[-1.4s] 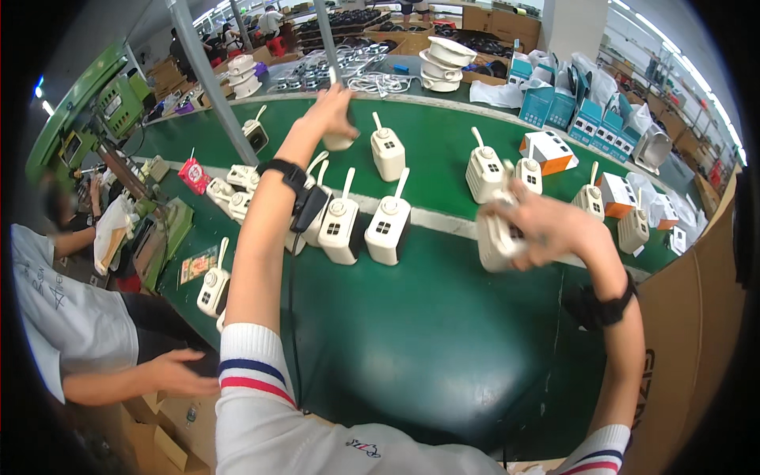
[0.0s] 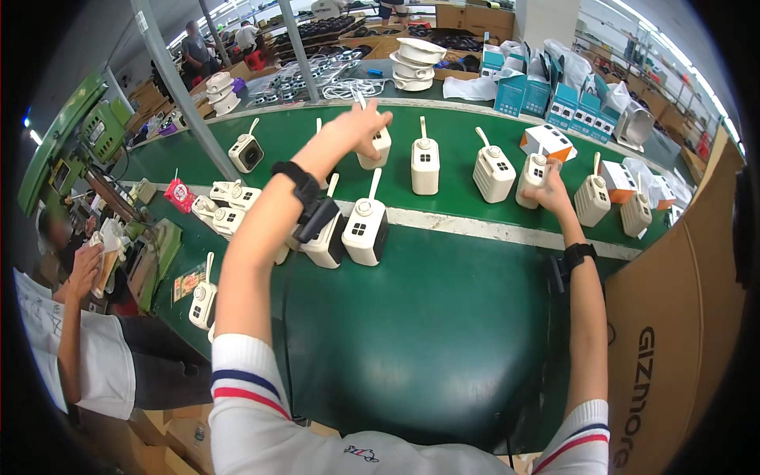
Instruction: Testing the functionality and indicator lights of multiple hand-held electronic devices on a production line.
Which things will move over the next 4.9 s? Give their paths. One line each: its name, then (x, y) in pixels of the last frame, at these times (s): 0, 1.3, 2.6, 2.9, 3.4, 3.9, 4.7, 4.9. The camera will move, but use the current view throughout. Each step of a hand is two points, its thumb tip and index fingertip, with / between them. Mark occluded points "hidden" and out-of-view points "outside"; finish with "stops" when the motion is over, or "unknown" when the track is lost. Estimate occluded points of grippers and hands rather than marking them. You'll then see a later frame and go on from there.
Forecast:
cream portable speaker with strap: (374, 144) (426, 358) stops
cream portable speaker with strap: (533, 179) (452, 386) (467, 362) stops
cream portable speaker with strap: (204, 304) (207, 298) (345, 335) stops
cream portable speaker with strap: hidden (236, 319) (384, 341) stops
left hand: (372, 159)/(385, 124) (241, 312)/(227, 278) (372, 372)/(364, 332) (348, 378)/(339, 350) (365, 391)/(364, 359) (374, 392)/(375, 362) (366, 384)/(377, 357) (371, 385)/(384, 358)
right hand: (520, 192)/(544, 159) (431, 406)/(463, 358) (443, 394)/(464, 365) (439, 409)/(451, 391) (423, 411)/(434, 387) (409, 409)/(425, 381) (412, 406)/(423, 379) (419, 407)/(428, 380)

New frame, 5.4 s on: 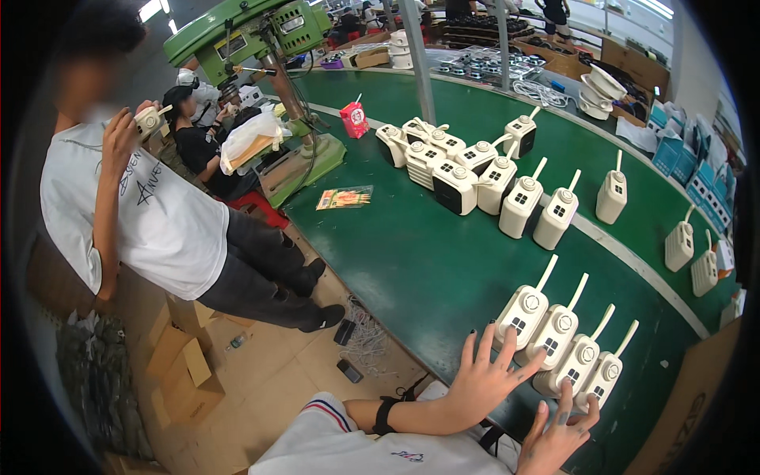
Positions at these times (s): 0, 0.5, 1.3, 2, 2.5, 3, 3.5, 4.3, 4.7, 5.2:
left hand: (511, 370)/(542, 348) (509, 374)/(540, 354) (491, 372)/(527, 351) (491, 372)/(529, 350) (491, 373)/(529, 351) (491, 372)/(528, 351) (491, 372)/(530, 354) (488, 371)/(530, 355) (487, 375)/(532, 353) (488, 379)/(534, 355)
right hand: (541, 406)/(567, 381) (537, 409)/(564, 384) (527, 412)/(552, 388) (531, 411)/(554, 387) unknown

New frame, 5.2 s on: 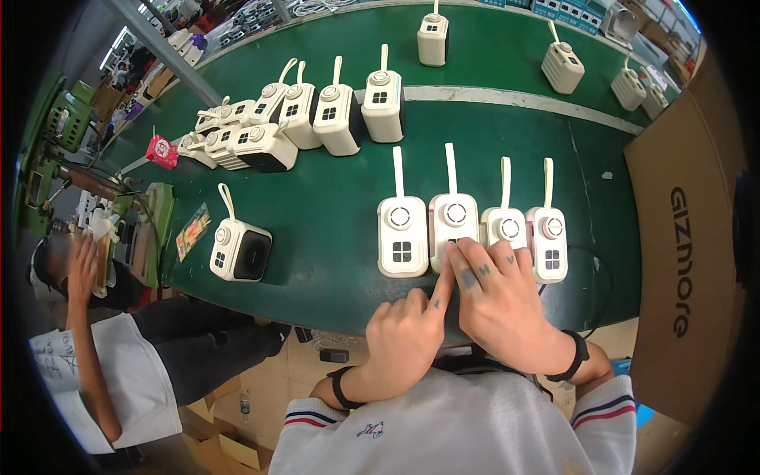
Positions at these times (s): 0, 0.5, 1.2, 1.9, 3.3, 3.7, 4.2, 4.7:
left hand: (423, 306)/(449, 257) (436, 316)/(442, 296) (437, 313)/(442, 276) (393, 305)/(397, 267) (405, 302)/(420, 260) (437, 310)/(463, 275) (425, 311)/(448, 274) (396, 313)/(402, 275)
right hand: (464, 291)/(457, 245) (442, 290)/(432, 249) (430, 295)/(429, 265) (538, 292)/(551, 262) (540, 304)/(547, 290) (500, 319)/(510, 306) (520, 317)/(534, 300) (498, 314)/(505, 274)

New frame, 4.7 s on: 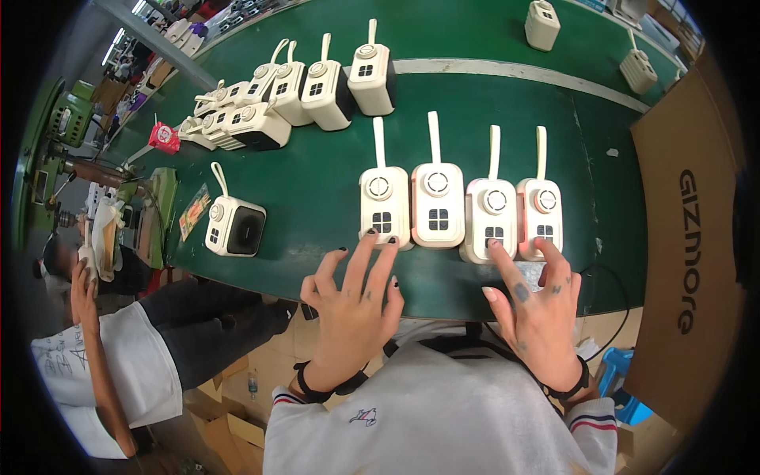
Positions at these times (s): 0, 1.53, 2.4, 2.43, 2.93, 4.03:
left hand: (383, 286)/(387, 247) (384, 286)/(409, 244) (401, 277)/(430, 236) (401, 276)/(430, 236) (406, 274)/(423, 242) (417, 270)/(440, 236)
right hand: (488, 292)/(495, 249) (479, 293)/(488, 253) (532, 278)/(542, 240) (534, 278)/(544, 240) (515, 272)/(535, 219) (496, 282)/(497, 199)

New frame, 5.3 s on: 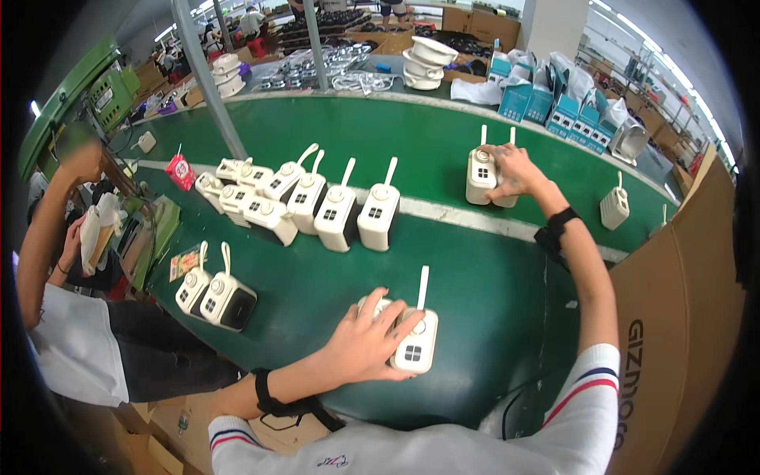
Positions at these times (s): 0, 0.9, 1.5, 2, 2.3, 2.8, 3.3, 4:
cream portable speaker with strap: (481, 177) (498, 179) stops
cream portable speaker with strap: (506, 185) (559, 191) stops
cream portable speaker with strap: (375, 323) (410, 292) (374, 104) (349, 144) (285, 177) stops
cream portable speaker with strap: (414, 340) (444, 309) (447, 222) (439, 153) (401, 169) stops
cream portable speaker with strap: (228, 302) (228, 302) (228, 302) (228, 302) (230, 300) (234, 298) (361, 344) (417, 350)
cream portable speaker with strap: (195, 291) (195, 291) (195, 291) (195, 291) (198, 290) (203, 289) (323, 319) (379, 326)
left hand: (410, 366)/(419, 314) (403, 329)/(426, 267) (374, 133)/(390, 93) (365, 148)/(381, 126) (315, 177)/(326, 125) (241, 305)/(228, 267) (375, 359)/(364, 310) (429, 360)/(423, 313)
right hand: (490, 198)/(481, 149) (468, 333)/(448, 256) (457, 256)/(449, 200) (456, 167)/(443, 128) (445, 166)/(429, 117) (425, 283)/(415, 243) (387, 235)/(377, 208) (380, 228)/(380, 206)

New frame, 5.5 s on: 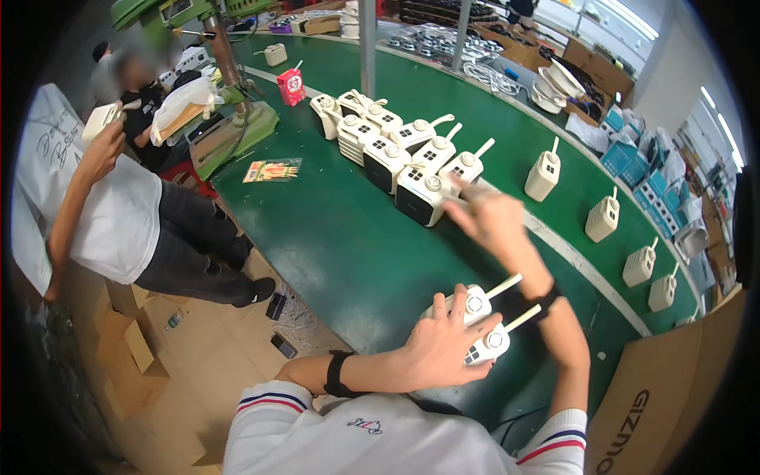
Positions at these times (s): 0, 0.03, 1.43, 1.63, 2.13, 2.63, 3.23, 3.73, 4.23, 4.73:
cream portable speaker with strap: (484, 346) (485, 344) (498, 357) (493, 355) (491, 353) (508, 348) (511, 347) (508, 346) (500, 347) (495, 351)
cream portable speaker with strap: (461, 310) (460, 308) (460, 339) (453, 336) (457, 336) (475, 333) (477, 333) (474, 331) (465, 330) (460, 332)
left hand: (484, 359)/(500, 314) (484, 358)/(499, 313) (445, 368)/(459, 348) (442, 363)/(455, 343) (443, 360)/(457, 344) (454, 360)/(468, 345) (455, 359)/(469, 345) (453, 358)/(467, 343) (444, 355)/(462, 340) (441, 357)/(457, 343)
right hand: (450, 207)/(456, 181) (470, 205)/(475, 181) (478, 382)/(497, 365) (479, 378)/(496, 360) (473, 378)/(489, 364) (488, 374)/(504, 364) (492, 373)/(507, 363) (490, 372)/(506, 361) (477, 373)/(496, 359) (476, 373)/(495, 359)

